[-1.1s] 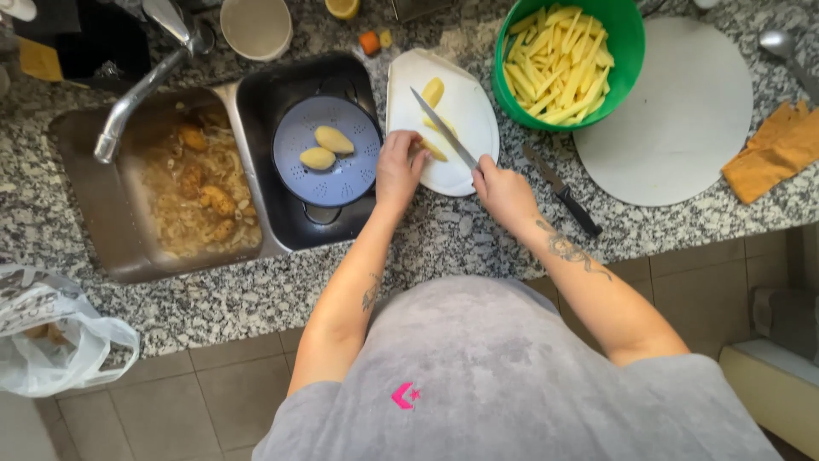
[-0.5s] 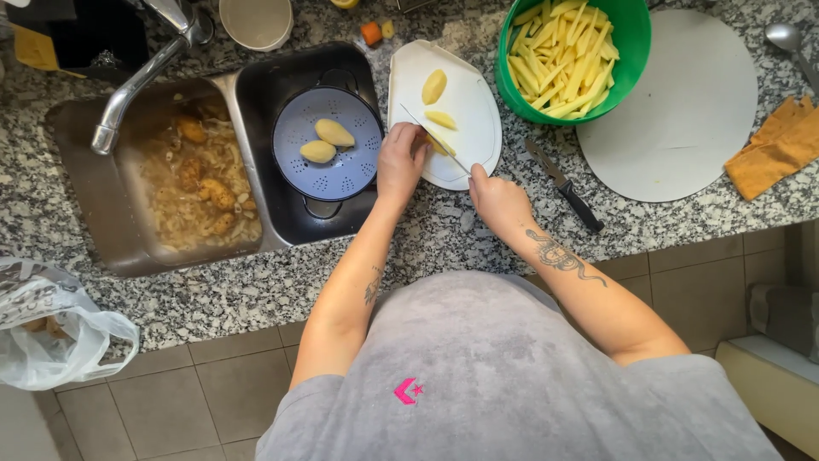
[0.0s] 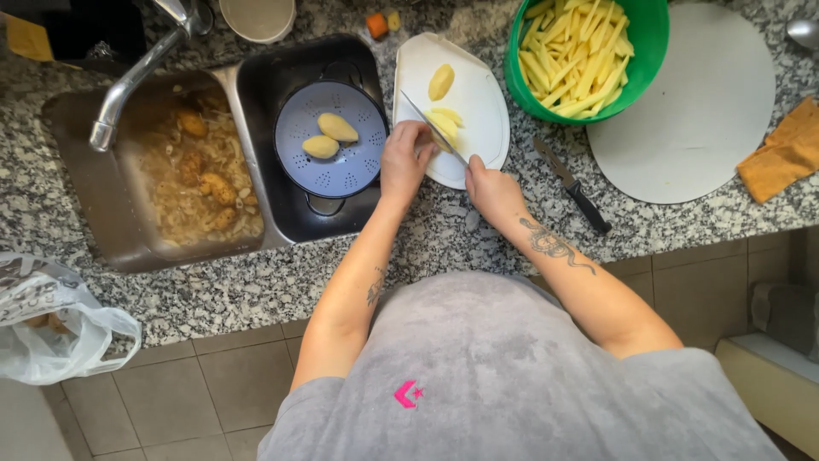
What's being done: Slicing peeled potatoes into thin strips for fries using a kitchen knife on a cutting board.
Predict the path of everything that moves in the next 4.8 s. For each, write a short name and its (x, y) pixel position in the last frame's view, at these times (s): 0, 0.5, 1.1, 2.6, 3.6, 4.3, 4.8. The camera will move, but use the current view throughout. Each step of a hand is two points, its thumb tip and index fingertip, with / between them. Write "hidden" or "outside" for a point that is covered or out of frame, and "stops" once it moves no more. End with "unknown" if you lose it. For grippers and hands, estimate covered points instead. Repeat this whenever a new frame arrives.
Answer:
large kitchen knife: (448, 143) (495, 115) (588, 146) (536, 197) (470, 155) (459, 139) (456, 142)
oval peeled potato slab: (440, 82) (440, 82) (440, 82) (445, 87) (445, 126) stops
cut potato strips: (449, 118) (482, 99) (580, 124) hidden hidden hidden hidden
left hand: (436, 147)/(428, 131) (438, 150)/(446, 102) (452, 136)/(453, 127) (437, 101)/(442, 77) (441, 129)/(437, 117) stops
right hand: (468, 172)/(474, 176) (503, 155)/(516, 153) (588, 192)/(606, 163) (553, 226)/(549, 224) (484, 190)/(492, 192) (467, 174)/(476, 179) (464, 179)/(474, 180)

